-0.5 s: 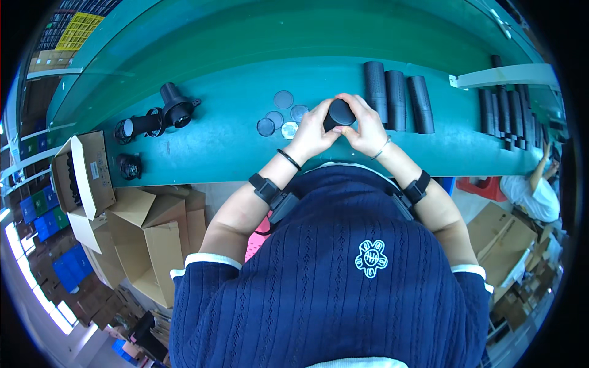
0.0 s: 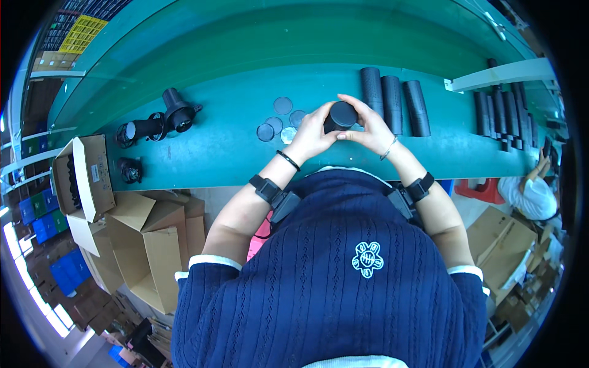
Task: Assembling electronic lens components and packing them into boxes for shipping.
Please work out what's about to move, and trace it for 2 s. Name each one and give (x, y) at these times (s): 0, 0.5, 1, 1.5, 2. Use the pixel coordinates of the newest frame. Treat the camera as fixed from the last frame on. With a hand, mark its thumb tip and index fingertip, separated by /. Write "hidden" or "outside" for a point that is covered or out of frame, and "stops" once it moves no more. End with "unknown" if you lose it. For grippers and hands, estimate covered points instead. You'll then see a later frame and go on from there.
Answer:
black cylindrical lens barrel with cap: (341, 116) (338, 116) (332, 122) (329, 129) (327, 117)
left hand: (345, 134)/(339, 106) (342, 133)/(337, 105) (336, 142)/(333, 109) (329, 149)/(327, 113) (328, 118)/(325, 103)
right hand: (340, 138)/(339, 98) (338, 135)/(337, 98) (337, 141)/(335, 106) (339, 144)/(332, 114) (336, 120)/(329, 101)

